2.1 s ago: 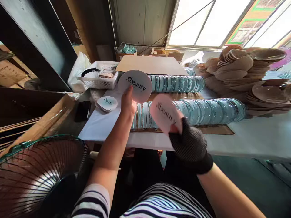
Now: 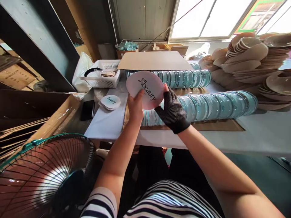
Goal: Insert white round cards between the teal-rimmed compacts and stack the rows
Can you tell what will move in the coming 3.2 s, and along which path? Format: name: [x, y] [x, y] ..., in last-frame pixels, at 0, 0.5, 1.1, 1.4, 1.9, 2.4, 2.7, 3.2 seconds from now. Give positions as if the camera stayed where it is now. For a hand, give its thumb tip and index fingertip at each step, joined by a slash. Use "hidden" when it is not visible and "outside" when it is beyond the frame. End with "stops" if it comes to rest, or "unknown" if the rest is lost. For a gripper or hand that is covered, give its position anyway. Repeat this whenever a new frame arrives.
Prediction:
white round Sbeauty card: [145, 90] [182, 91] [141, 117] [138, 113] [136, 112] hidden hidden hidden
small stack of white Sbeauty cards: [143, 90] [109, 93] [110, 102] stops
left hand: [143, 89]/[139, 86] [106, 91]/[94, 88] [134, 103]/[135, 96] [133, 103]/[134, 96] [132, 103]/[133, 96] [133, 104]/[136, 97] [135, 106]/[139, 100] [158, 109]/[163, 103]
right hand: [157, 102]/[164, 84] [189, 97]/[191, 89] [143, 119]/[142, 104] [136, 115]/[143, 107] [138, 105]/[139, 106] [135, 124]/[134, 124] [162, 121]/[157, 119] [161, 127]/[159, 119]

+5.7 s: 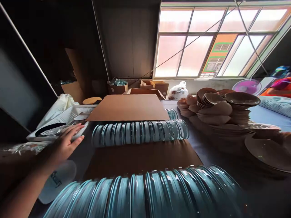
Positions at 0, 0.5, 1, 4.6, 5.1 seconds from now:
flat brown cardboard sheet: [130, 107] [132, 107] [140, 94] [136, 92] [136, 92]
left hand: [81, 137]/[84, 127] [94, 118]/[102, 115] [96, 93]/[100, 92] [103, 121]/[104, 118] [97, 121]/[98, 120]

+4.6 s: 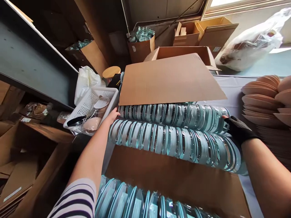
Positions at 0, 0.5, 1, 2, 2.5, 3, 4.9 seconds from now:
flat brown cardboard sheet: [166, 80] [166, 80] [166, 80] [181, 54] [189, 18] [211, 51] outside
teal-rimmed clear compact: hidden hidden hidden [198, 100] [193, 96] stops
left hand: [120, 115]/[121, 108] [115, 114]/[115, 110] [116, 109]/[114, 105] [161, 63]/[161, 57] [142, 61]/[142, 58] [149, 65]/[151, 60] [38, 47]/[39, 41]

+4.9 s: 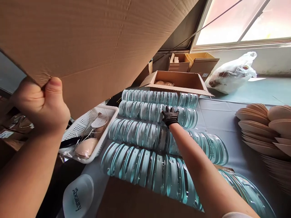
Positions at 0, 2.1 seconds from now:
flat brown cardboard sheet: [100, 42] [225, 56]
left hand: [58, 82]/[58, 73] [153, 102]/[155, 94]

